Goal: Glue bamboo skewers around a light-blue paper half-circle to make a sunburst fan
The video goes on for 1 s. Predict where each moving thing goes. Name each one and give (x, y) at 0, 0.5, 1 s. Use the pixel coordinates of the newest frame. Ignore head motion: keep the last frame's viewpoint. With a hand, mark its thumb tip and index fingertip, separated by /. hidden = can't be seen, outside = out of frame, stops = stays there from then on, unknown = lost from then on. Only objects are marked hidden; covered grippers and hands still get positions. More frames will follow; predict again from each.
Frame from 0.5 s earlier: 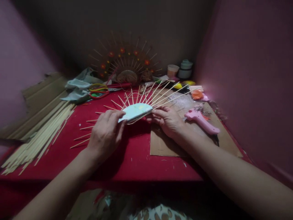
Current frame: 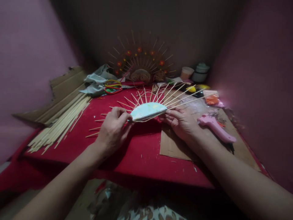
left hand: (132, 121)/(132, 119) (125, 126)/(126, 127) (125, 125)/(124, 121)

